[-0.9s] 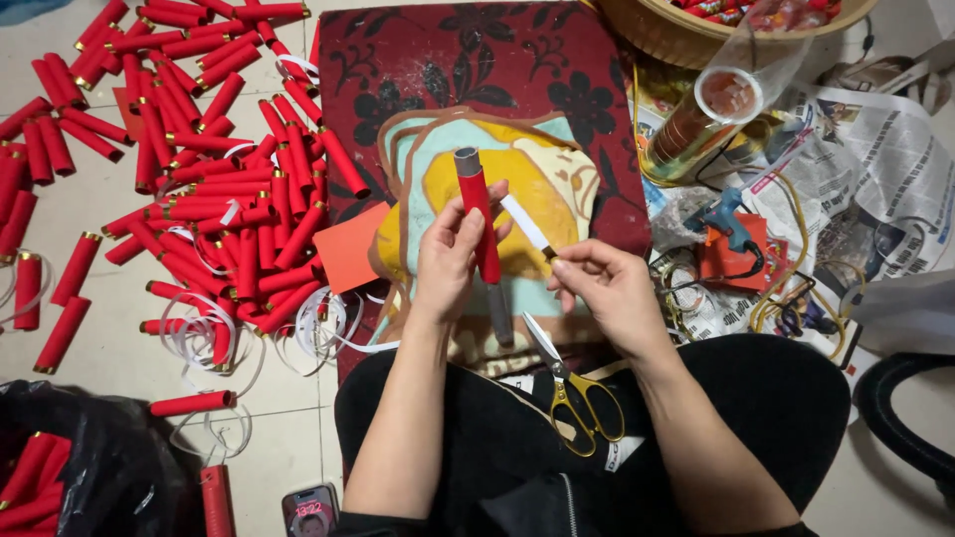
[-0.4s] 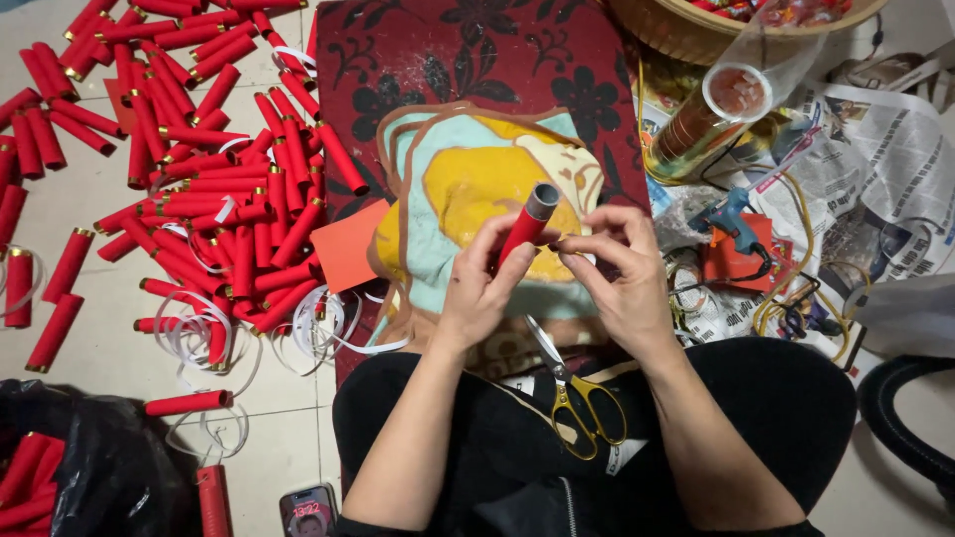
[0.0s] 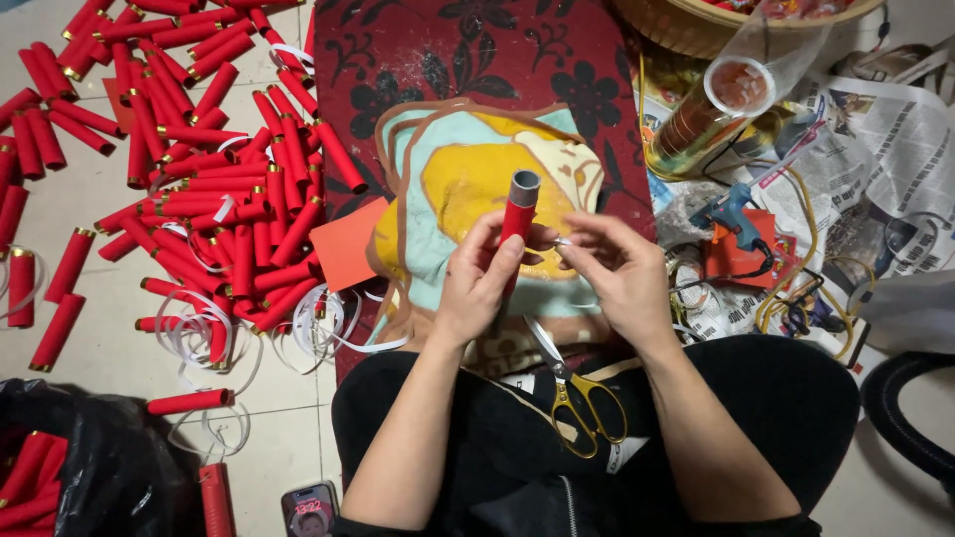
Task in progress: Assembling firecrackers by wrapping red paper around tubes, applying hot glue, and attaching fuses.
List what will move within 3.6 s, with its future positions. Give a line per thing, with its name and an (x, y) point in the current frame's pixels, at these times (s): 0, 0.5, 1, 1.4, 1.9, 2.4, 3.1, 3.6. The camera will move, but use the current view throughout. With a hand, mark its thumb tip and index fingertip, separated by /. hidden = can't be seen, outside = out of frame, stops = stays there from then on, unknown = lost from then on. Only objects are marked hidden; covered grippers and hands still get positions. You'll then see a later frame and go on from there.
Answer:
red paper tube on a gray rod: (513, 237) (503, 236) (498, 244) (489, 248) (493, 291) (506, 293) stops
gold foil strip with white backing: (563, 242) (523, 232) (518, 230) (516, 238) (539, 234) (548, 232) (553, 224) (547, 224)
left hand: (520, 239)/(532, 209) (501, 237)/(508, 199) (499, 235)/(510, 203) (493, 232)/(504, 211) (484, 228)/(521, 221) (502, 231)/(528, 220) (489, 227)/(510, 218) (492, 233)/(518, 220)
right hand: (562, 250)/(567, 216) (536, 233)/(525, 222) (534, 237)/(527, 230) (535, 253)/(528, 255) (581, 242)/(591, 257) (587, 227)/(602, 242) (606, 214)/(619, 232) (585, 215)/(603, 231)

